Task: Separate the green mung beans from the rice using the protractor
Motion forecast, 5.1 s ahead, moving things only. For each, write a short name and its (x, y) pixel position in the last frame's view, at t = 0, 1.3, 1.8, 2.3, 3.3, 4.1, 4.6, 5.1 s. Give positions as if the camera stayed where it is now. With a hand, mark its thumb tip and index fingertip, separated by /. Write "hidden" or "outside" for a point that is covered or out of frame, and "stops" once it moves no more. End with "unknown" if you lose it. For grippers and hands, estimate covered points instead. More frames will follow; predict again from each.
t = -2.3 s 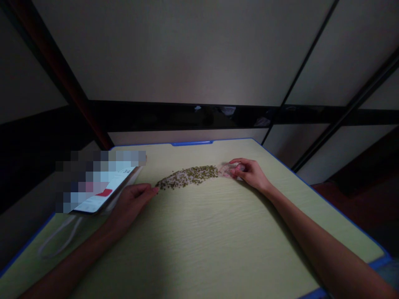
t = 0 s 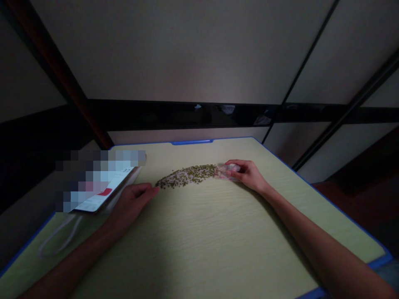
clear plastic protractor: (227, 171) (226, 170) (225, 170) (225, 170) (223, 171) (221, 171) (220, 171) (218, 171)
right hand: (226, 172)/(223, 167) (225, 171)/(223, 166) (224, 172)/(222, 167) (224, 172)/(222, 166) (222, 172)/(220, 166) (220, 172)/(218, 166) (219, 173)/(216, 167) (217, 173)/(215, 167)

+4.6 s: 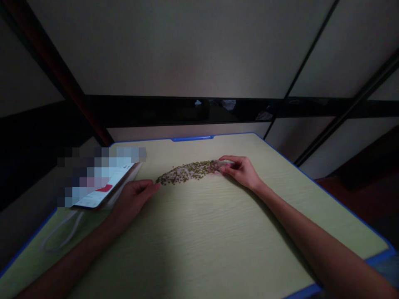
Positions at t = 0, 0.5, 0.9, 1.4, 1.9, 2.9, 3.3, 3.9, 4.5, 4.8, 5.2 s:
clear plastic protractor: (221, 167) (219, 167) (218, 168) (220, 167) (217, 166) (216, 169) (216, 168) (215, 169) stops

